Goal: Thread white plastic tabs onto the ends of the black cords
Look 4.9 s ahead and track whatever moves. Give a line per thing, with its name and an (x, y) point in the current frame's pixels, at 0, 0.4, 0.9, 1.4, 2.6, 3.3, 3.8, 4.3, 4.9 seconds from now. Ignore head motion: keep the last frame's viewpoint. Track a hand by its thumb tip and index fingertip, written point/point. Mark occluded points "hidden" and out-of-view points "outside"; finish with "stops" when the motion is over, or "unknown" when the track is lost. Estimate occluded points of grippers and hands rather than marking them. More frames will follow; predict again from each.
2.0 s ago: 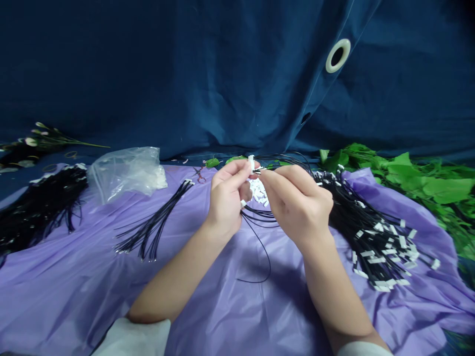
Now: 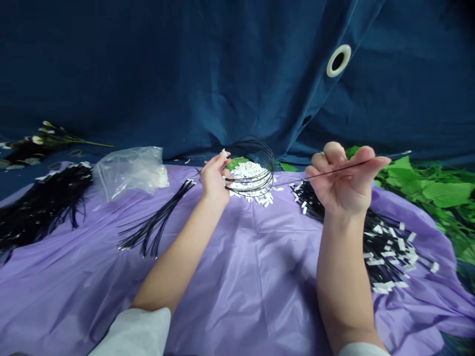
black cord bundle with white end: (252, 185) (259, 200) (260, 204) (260, 204) (260, 210) stops
white plastic tab: (225, 154) (239, 157) (247, 159) (249, 158) (252, 159) stops
left hand: (227, 151)/(229, 154) (241, 155)/(243, 159) (248, 158)/(250, 162) (251, 157)/(252, 159) (254, 159)/(255, 164) (254, 159)/(256, 165) stops
right hand: (378, 160)/(348, 159) (268, 194)/(270, 185) (266, 183)/(265, 187) (269, 181)/(266, 185) (279, 179)/(270, 185) (282, 180)/(271, 188) (279, 179)/(270, 188) (278, 177)/(269, 187) (265, 174)/(265, 179)

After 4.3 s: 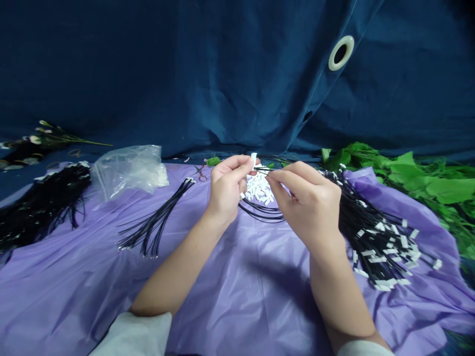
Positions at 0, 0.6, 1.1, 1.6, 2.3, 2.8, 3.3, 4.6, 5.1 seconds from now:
black cord bundle with white end: (260, 213) (257, 211) (257, 212) (255, 197) hidden hidden hidden hidden hidden
white plastic tab: (254, 158) (254, 158) (252, 159) (241, 152) hidden hidden hidden hidden hidden
black cord bundle with white end: hidden hidden hidden hidden (148, 225) (151, 223) (177, 193) (270, 208) (270, 211)
left hand: (256, 157)/(258, 163) (257, 156)/(259, 162) (255, 158)/(257, 164) (245, 151)/(244, 155) (195, 178)/(188, 181) (195, 182)/(192, 180) (196, 146)/(186, 129) (259, 176)/(254, 172) (254, 179)/(255, 181)
right hand: (279, 175)/(269, 185) (264, 172)/(265, 177) (264, 172)/(260, 176) (261, 169)/(276, 146) (364, 170)/(369, 178) (283, 181)/(285, 173) (266, 197)/(268, 194) (269, 166)/(267, 159) (251, 175)/(264, 164)

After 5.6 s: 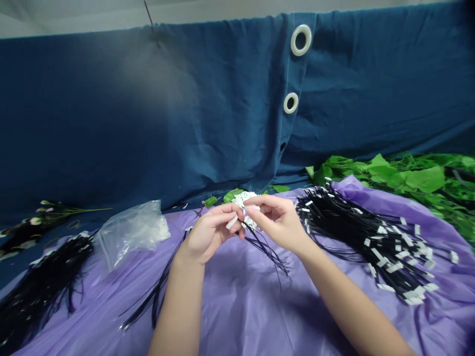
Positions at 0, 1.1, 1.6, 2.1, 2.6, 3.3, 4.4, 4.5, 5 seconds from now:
black cord bundle with white end: (261, 245) (259, 253) (246, 256) (258, 279) (247, 274) (244, 272) stops
white plastic tab: (251, 208) (238, 203) (215, 197) (227, 204) (222, 201) (227, 201) (220, 199) stops
left hand: (239, 214)/(242, 220) (242, 204)/(246, 217) (213, 188)/(220, 206) (227, 195)/(233, 208) (223, 194)/(229, 208) (227, 193)/(233, 207) (220, 191)/(227, 205) stops
right hand: (245, 213)/(243, 208) (242, 212)/(244, 205) (235, 241)/(233, 236) (234, 248)/(233, 245) (229, 245)/(236, 246) (244, 232)/(250, 238) (287, 222)/(287, 221) (300, 226)/(296, 222) (257, 240)/(255, 243)

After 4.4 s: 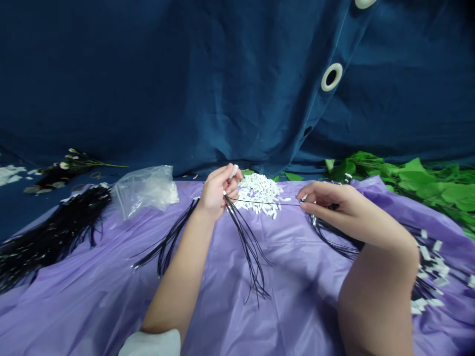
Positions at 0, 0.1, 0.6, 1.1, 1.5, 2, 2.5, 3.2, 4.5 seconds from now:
black cord bundle with white end: (249, 242) (248, 242) (250, 242) (251, 245) (251, 242) (257, 240) (261, 247) (262, 252) (258, 253)
white plastic tab: (234, 171) (233, 170) (233, 168) (236, 168) (236, 168) (242, 170) (254, 177) (261, 180) (260, 180)
left hand: (235, 163)/(239, 178) (235, 162)/(239, 178) (234, 159)/(239, 175) (237, 159)/(242, 177) (236, 159)/(241, 177) (247, 163)/(251, 177) (257, 171)/(259, 180) (263, 173)/(263, 183) (263, 175)/(260, 189)
right hand: (302, 207)/(300, 207) (316, 214)/(310, 209) (266, 218)/(263, 221) (245, 215)/(244, 219) (261, 209)/(260, 201) (377, 148)/(354, 162) (307, 165)/(310, 167) (280, 185)/(278, 187) (282, 188)/(277, 193)

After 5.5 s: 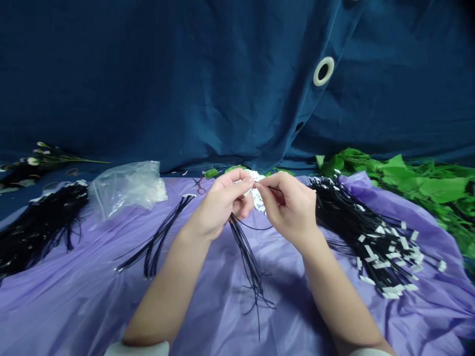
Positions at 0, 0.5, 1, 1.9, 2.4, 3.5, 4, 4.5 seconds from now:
black cord bundle with white end: (247, 255) (249, 245) (233, 198) (244, 219) (252, 225) (255, 233) (252, 229) (249, 226)
white plastic tab: (252, 181) (240, 177) (219, 162) (222, 163) (238, 170) (255, 179) (250, 174) (224, 165)
left hand: (257, 176)/(251, 189) (244, 165)/(243, 174) (221, 154)/(225, 162) (227, 156)/(227, 165) (241, 163)/(241, 172) (262, 178)/(260, 185) (255, 168)/(251, 176) (226, 157)/(230, 165)
right hand: (261, 187)/(260, 192) (252, 191)/(253, 187) (241, 203)/(239, 205) (365, 201)/(356, 215) (390, 139)/(373, 156) (274, 183)/(273, 193) (268, 184)/(268, 182) (265, 210)/(256, 212)

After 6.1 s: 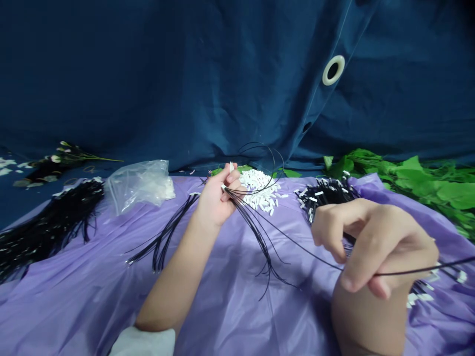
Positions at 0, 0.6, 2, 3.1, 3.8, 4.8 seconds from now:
black cord bundle with white end: (256, 229) (267, 234) (272, 241) (267, 244) (263, 242) (262, 231)
white plastic tab: (231, 168) (252, 180) (258, 178) (259, 181) (250, 176) (235, 170)
left hand: (231, 165)/(233, 169) (252, 176)/(253, 182) (259, 170)/(262, 180) (262, 172)/(261, 185) (253, 170)/(253, 180) (236, 163)/(238, 172)

